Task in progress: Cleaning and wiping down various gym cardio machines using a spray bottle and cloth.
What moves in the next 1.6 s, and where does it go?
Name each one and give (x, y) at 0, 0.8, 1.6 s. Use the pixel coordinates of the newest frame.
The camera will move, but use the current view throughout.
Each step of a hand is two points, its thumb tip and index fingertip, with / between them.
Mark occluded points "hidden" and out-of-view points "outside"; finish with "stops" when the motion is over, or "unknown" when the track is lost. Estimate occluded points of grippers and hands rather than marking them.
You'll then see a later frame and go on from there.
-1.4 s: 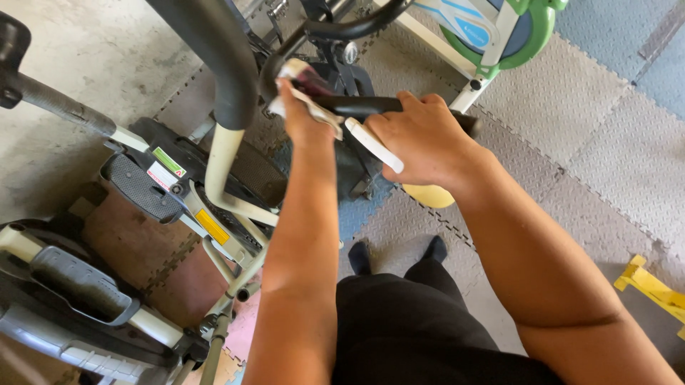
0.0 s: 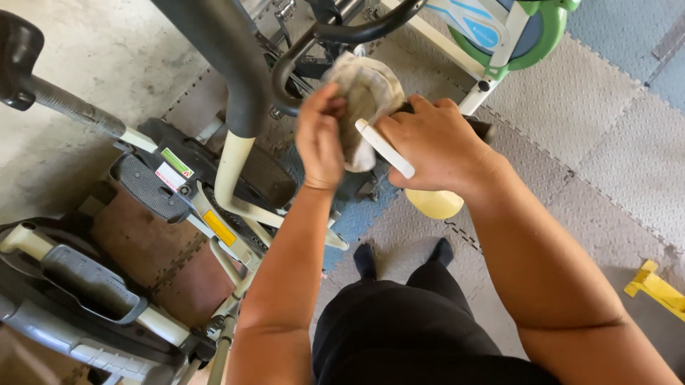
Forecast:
dirty white cloth: (364, 105) (319, 99) (316, 90)
left hand: (335, 119)/(340, 89) (318, 85)/(319, 96) (317, 101)/(306, 86)

